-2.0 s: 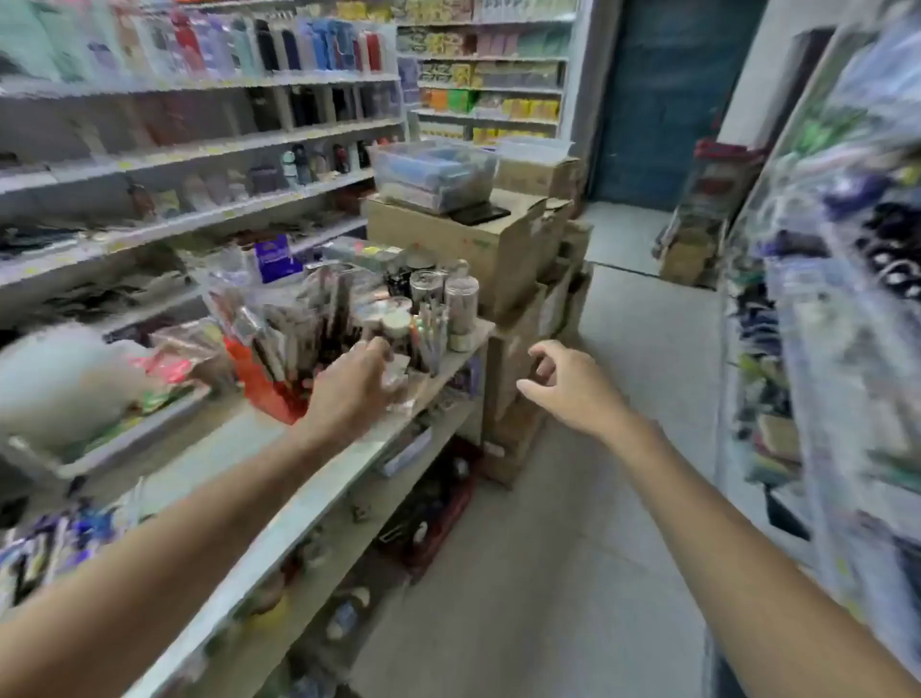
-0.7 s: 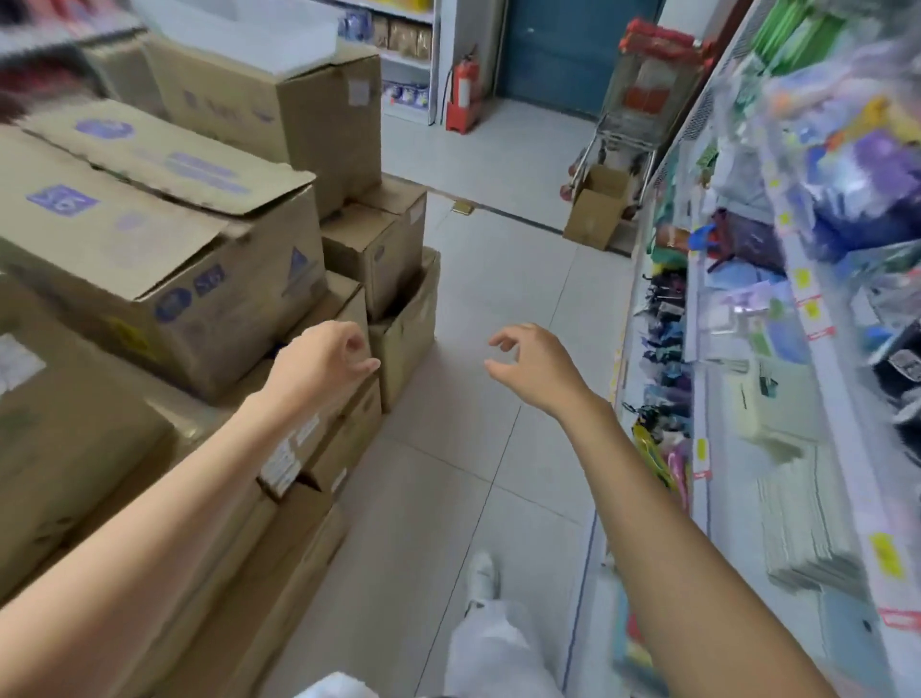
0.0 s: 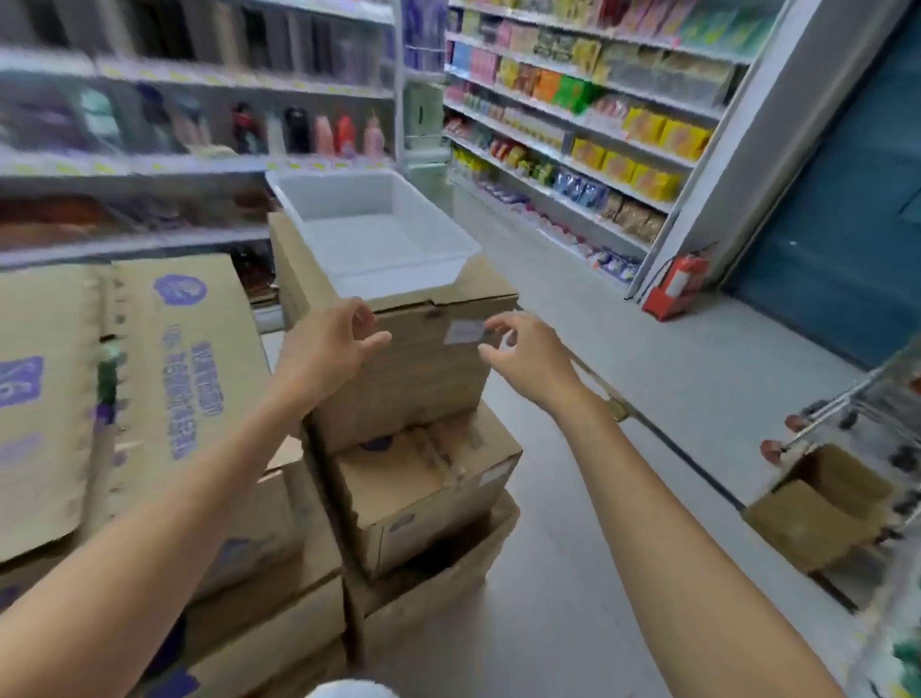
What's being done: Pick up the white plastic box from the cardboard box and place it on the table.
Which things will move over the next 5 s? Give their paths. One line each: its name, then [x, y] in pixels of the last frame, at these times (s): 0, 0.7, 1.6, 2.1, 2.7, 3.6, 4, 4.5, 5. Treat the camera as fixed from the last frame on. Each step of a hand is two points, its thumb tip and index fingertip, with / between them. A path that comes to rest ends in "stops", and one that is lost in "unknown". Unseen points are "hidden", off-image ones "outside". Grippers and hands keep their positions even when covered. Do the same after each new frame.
white plastic box: [371, 230] [367, 226] outside hidden hidden hidden hidden hidden hidden
left hand: [390, 334]/[371, 329] [353, 254]/[328, 234] outside unknown
right hand: [482, 346]/[482, 326] [440, 242]/[450, 216] outside/[36, 642] unknown

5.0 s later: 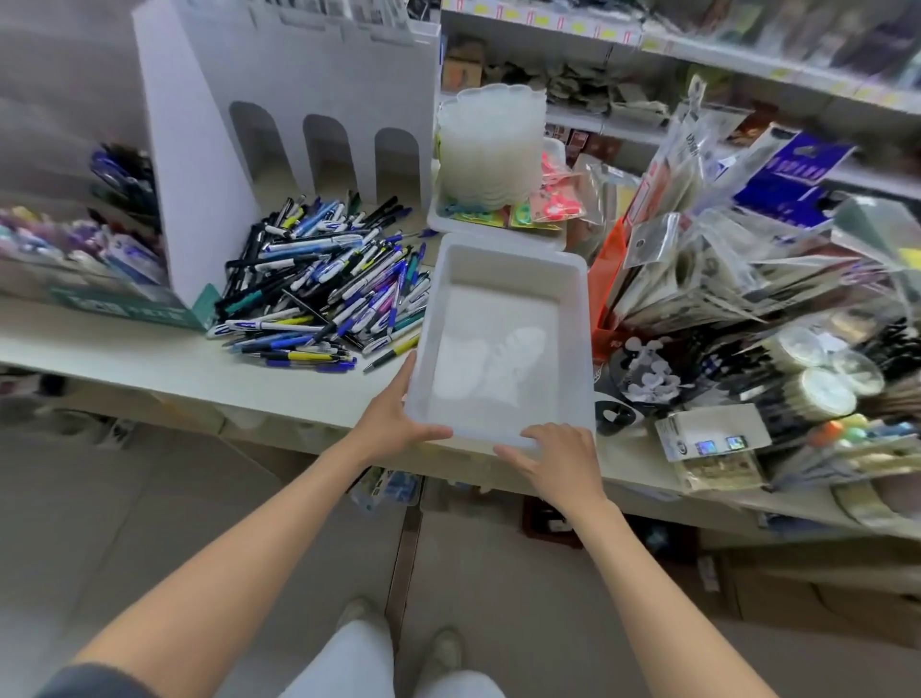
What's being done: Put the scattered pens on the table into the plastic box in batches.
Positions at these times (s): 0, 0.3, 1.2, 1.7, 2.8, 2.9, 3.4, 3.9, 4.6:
bunch of assorted pens: hidden hidden hidden hidden hidden hidden [301, 219] [325, 203] [319, 187]
left hand: [456, 433]/[414, 350] [406, 365]/[376, 325] [296, 227]/[307, 228] [337, 255]/[289, 209] [306, 247]/[280, 238] [300, 248]/[280, 230] [312, 226]/[298, 207] [334, 217]/[325, 197] [340, 196]/[335, 193]
right hand: [496, 443]/[520, 432] [468, 380]/[485, 372] [359, 246]/[378, 236] [367, 240]/[385, 227] [335, 257]/[366, 238] [334, 255]/[365, 239] [339, 251]/[368, 231] [358, 168]/[398, 167] [363, 183]/[387, 162]

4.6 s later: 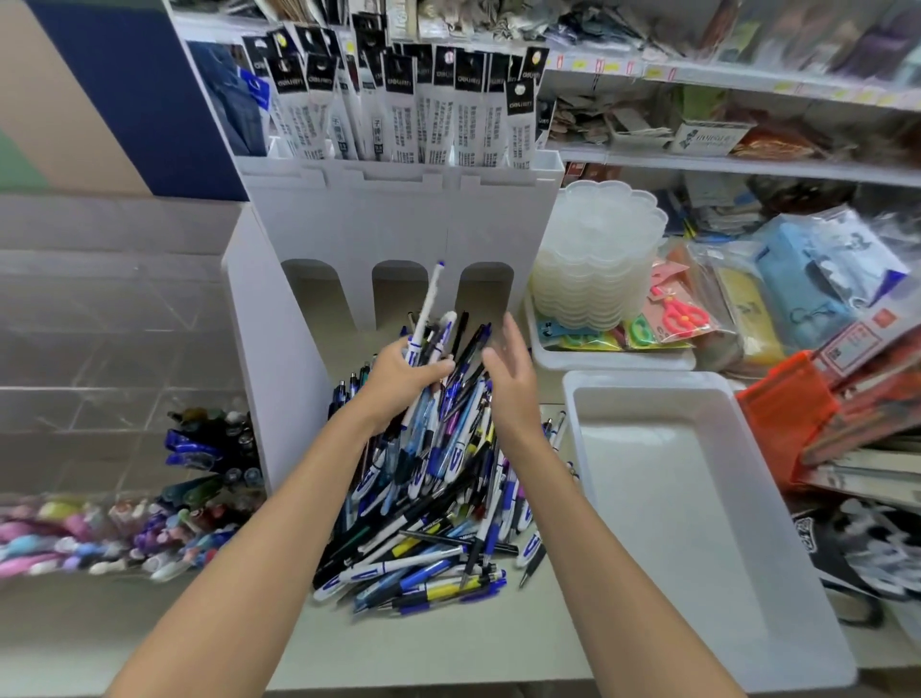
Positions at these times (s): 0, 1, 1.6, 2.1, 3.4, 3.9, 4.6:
bunch of assorted pens: [422, 360] [665, 494] [690, 564] [651, 580] [631, 577] stops
left hand: [451, 367]/[441, 362] [690, 495]/[684, 489] [721, 565]/[675, 534] [599, 530]/[574, 488] [483, 436]/[479, 418] [442, 420]/[376, 376] [430, 420]/[372, 394]
right hand: [486, 354]/[503, 317] [698, 391]/[716, 339] [663, 484]/[645, 466] [627, 550]/[612, 506] [580, 455]/[573, 423] [473, 423]/[496, 391] [462, 424]/[480, 400]

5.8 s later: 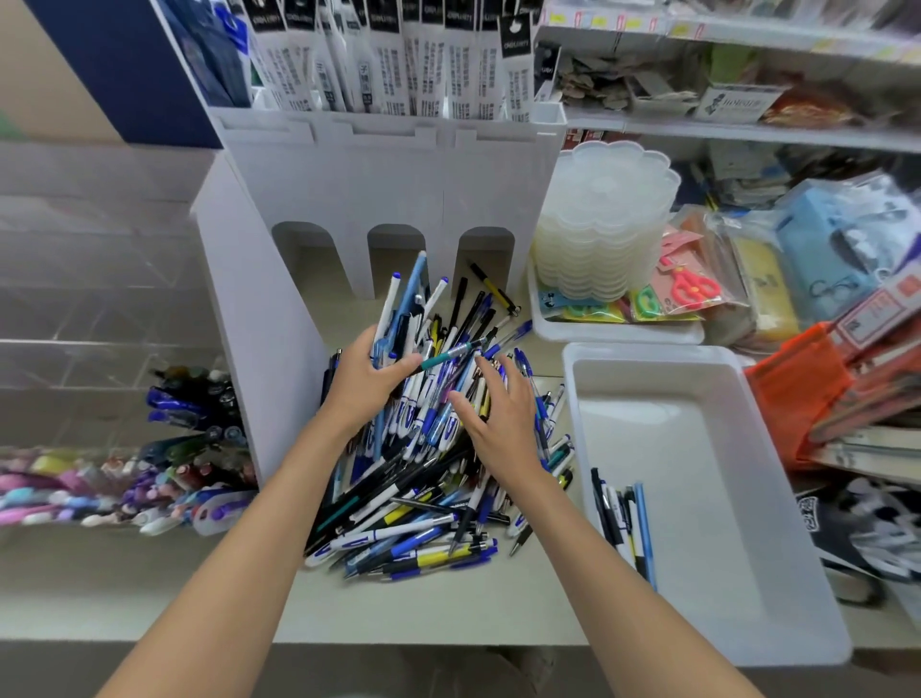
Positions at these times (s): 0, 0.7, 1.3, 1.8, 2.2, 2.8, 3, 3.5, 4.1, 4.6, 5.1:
bunch of blue, white and black pens: [394, 338] [458, 314] [544, 329] [681, 476] [708, 518] [654, 545] [655, 548] [664, 552] stops
left hand: [421, 353]/[411, 335] [477, 352]/[472, 338] [576, 311]/[561, 308] [705, 494]/[702, 502] [741, 544]/[723, 547] [591, 499]/[572, 462] [589, 499]/[572, 469] [492, 446]/[482, 429] [430, 360]/[374, 337] [434, 378]/[378, 355] [408, 384]/[386, 356]
right hand: [453, 391]/[477, 356] [497, 260]/[538, 226] [628, 392]/[600, 380] [704, 361]/[672, 347] [682, 475]/[691, 403] [634, 502]/[643, 452] [637, 495]/[652, 448] [596, 451]/[604, 399] [469, 391]/[491, 359] [449, 396]/[479, 362] [448, 391]/[477, 362]

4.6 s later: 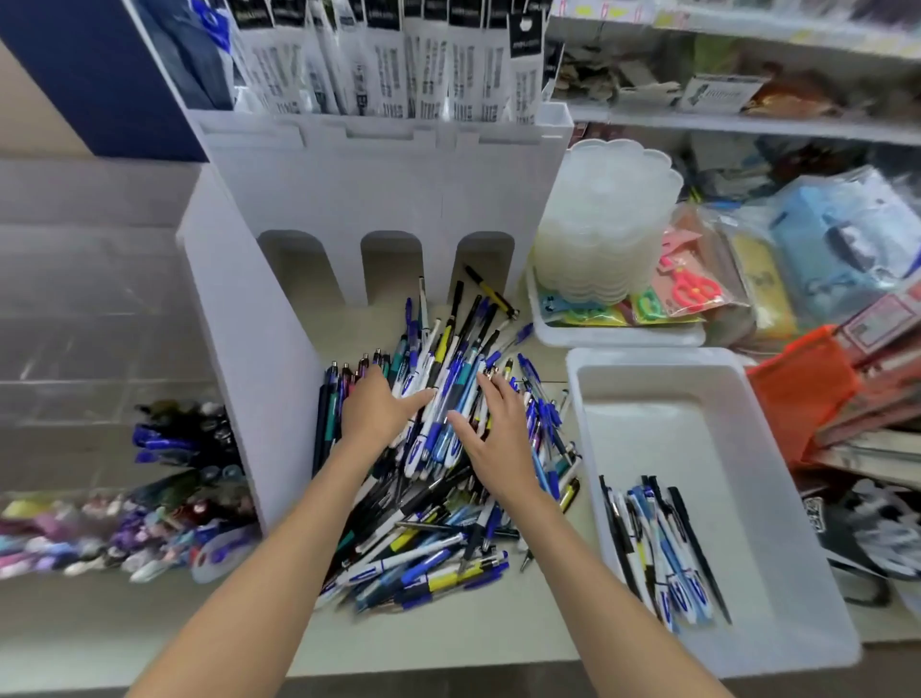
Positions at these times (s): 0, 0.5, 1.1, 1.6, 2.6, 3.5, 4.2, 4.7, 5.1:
bunch of teal, blue and white pens: hidden [391, 390] [406, 363] [408, 378] [768, 531] [727, 561] stops
left hand: [434, 389]/[373, 365] [408, 396]/[383, 367] [423, 377]/[408, 348] [436, 372]/[424, 352] [757, 508]/[746, 486] [668, 515]/[657, 481] [654, 523]/[651, 474] [644, 509]/[642, 472] [636, 484]/[640, 458]
right hand: [452, 409]/[480, 371] [451, 404]/[479, 371] [462, 377]/[476, 346] [464, 374]/[493, 337] [759, 451]/[744, 432] [692, 476]/[674, 450] [713, 543]/[701, 480] [737, 520]/[717, 473] [708, 508]/[699, 474]

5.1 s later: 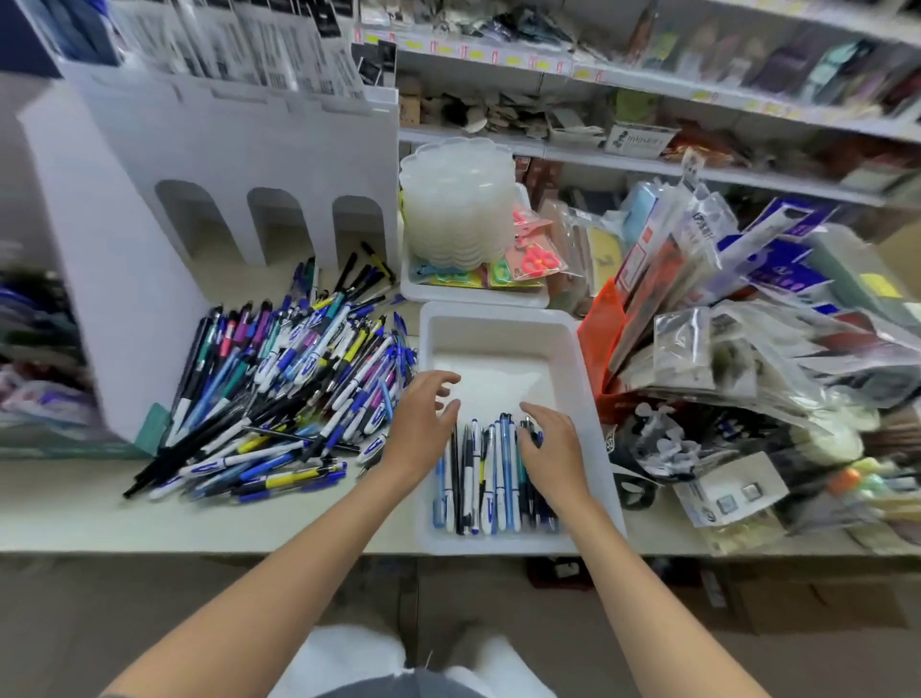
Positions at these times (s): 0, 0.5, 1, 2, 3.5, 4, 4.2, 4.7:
bunch of blue-capped pens: hidden hidden hidden hidden [269, 310] [268, 264] [264, 233] [250, 195]
left hand: [454, 401]/[459, 380] [282, 329]/[269, 310] [301, 308]/[294, 315] [314, 342]/[250, 323] [286, 320]/[274, 315] [286, 270]/[278, 260] [283, 242]/[273, 230] [259, 180]/[246, 177]
right hand: [522, 431]/[521, 405] [357, 349]/[366, 332] [343, 335]/[353, 324] [330, 345]/[354, 326] [330, 344]/[352, 327] [336, 339]/[351, 321] [345, 340]/[348, 319] [352, 302]/[351, 298]

